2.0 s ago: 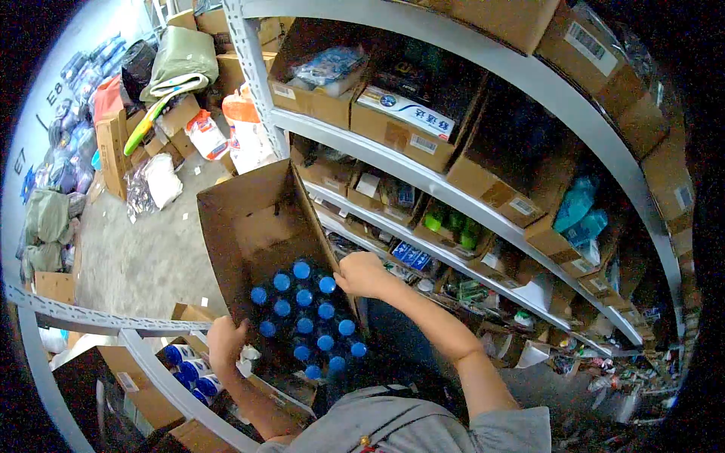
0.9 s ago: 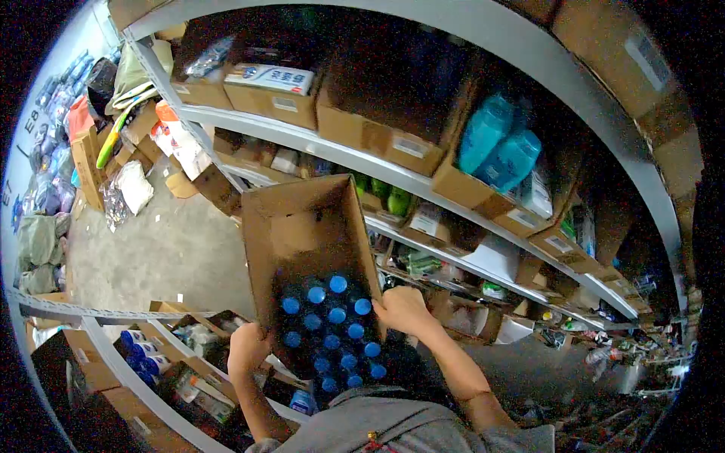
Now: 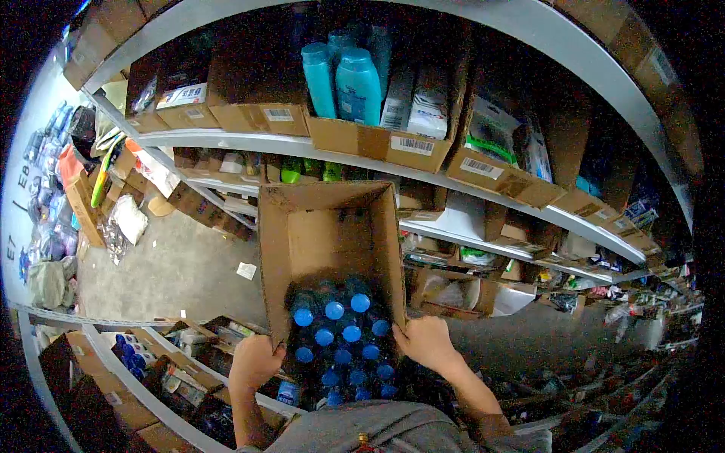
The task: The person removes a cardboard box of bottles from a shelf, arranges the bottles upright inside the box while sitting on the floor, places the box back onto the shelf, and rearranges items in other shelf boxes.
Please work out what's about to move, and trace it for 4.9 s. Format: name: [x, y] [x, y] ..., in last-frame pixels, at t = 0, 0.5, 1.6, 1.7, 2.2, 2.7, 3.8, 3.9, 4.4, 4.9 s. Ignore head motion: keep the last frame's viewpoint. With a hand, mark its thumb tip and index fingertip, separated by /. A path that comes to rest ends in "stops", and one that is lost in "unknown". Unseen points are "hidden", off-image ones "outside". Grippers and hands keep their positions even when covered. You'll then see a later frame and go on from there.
cardboard box of blue-capped bottles: [334, 294] [400, 294] [461, 299] [460, 298] [451, 294] [450, 289] [452, 266] [455, 260] [458, 248] [456, 243]
left hand: [284, 347]/[269, 353] [334, 335]/[315, 341] [409, 312]/[393, 311] [408, 312]/[392, 310] [401, 307]/[387, 305] [405, 298]/[391, 295] [414, 263]/[399, 269] [419, 251]/[405, 258] [429, 217]/[412, 221] [433, 193]/[417, 202]
right hand: [396, 329]/[412, 337] [445, 346]/[456, 355] [485, 350]/[490, 354] [484, 349]/[489, 353] [475, 342]/[481, 351] [475, 331]/[482, 338] [494, 276]/[502, 281] [498, 269]/[507, 272] [507, 239]/[515, 242] [508, 226]/[514, 235]

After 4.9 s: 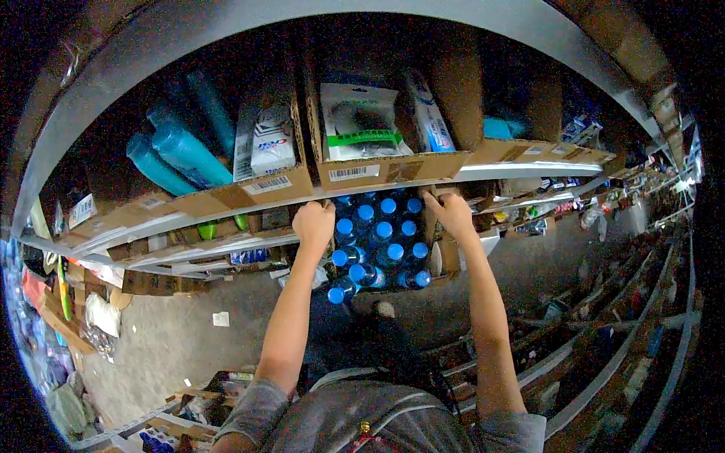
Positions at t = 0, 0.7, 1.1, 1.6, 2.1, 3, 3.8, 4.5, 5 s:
cardboard box of blue-capped bottles: [379, 238] [380, 240] [383, 238] [383, 229] [377, 212] stops
cardboard box of light bulbs: [278, 221] [278, 221] [278, 221] [278, 221] [278, 221] [278, 221] [278, 221] [277, 228] [272, 261]
left hand: [331, 202]/[320, 217] [332, 209]/[321, 220] [335, 205]/[321, 221] [326, 257]/[327, 262] [336, 249]/[332, 239] [343, 217]/[332, 199] [307, 246]/[304, 234] [277, 223]/[287, 236] [285, 288]/[293, 297]
right hand: [427, 201]/[440, 206] [418, 274]/[389, 266] [416, 263]/[389, 257] [416, 234]/[390, 231] [411, 199]/[385, 197] [396, 245]/[390, 246] [357, 254]/[357, 248] [362, 233]/[355, 233] [356, 261]/[361, 266]

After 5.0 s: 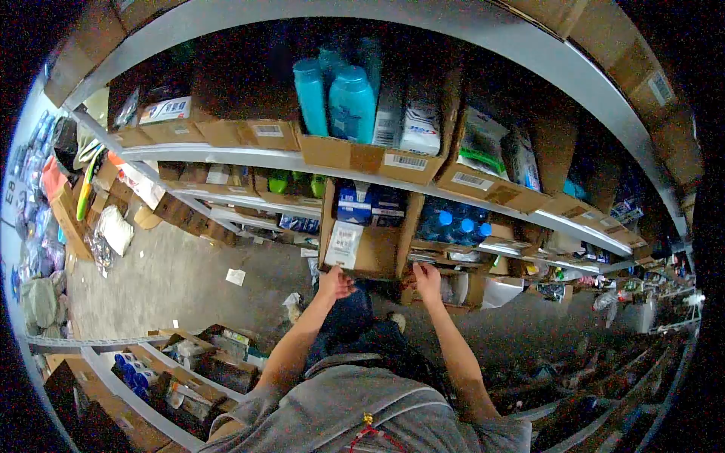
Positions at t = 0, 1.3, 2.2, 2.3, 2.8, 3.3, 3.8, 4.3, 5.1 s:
small white packet: [343, 243] [340, 255] [323, 250] [323, 250] [323, 250] hidden hidden hidden hidden
blue LED bulb carton: [355, 204] [355, 204] [349, 202] [350, 200] [349, 199] [342, 236] [336, 241] stops
blue LED bulb carton: [389, 207] [389, 207] [389, 207] [389, 207] [389, 207] [389, 207] [386, 202] [391, 200] [381, 237]
left hand: [339, 264]/[343, 275] [338, 281]/[346, 290] [322, 269]/[350, 284] [323, 269]/[352, 284] [321, 268]/[350, 286] [327, 268]/[346, 273] [332, 267]/[347, 284] [335, 266]/[348, 285] [339, 255]/[350, 269]
right hand: [415, 261]/[415, 268] [343, 258]/[359, 254] [348, 220]/[358, 210] [345, 212]/[363, 194] [334, 212]/[352, 189] [331, 251]/[354, 225] [362, 220]/[375, 210] [365, 210]/[385, 191] [362, 275]/[373, 262]

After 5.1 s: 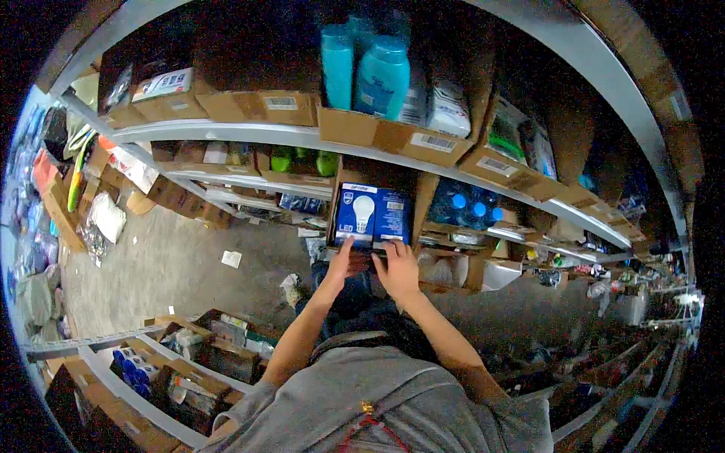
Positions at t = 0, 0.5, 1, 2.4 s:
cardboard box of light bulbs: [378, 206] [377, 183] stops
blue LED bulb carton: [392, 219] [396, 180] stops
cardboard box of green bottles: [300, 165] [300, 165] [299, 166] [288, 186]
left hand: [350, 238]/[360, 252] [362, 194]/[365, 201] [287, 169]/[295, 184] [275, 223]/[279, 240]
right hand: [376, 258]/[386, 245] [380, 277]/[387, 269] [353, 271]/[361, 263] [329, 219]/[344, 219]

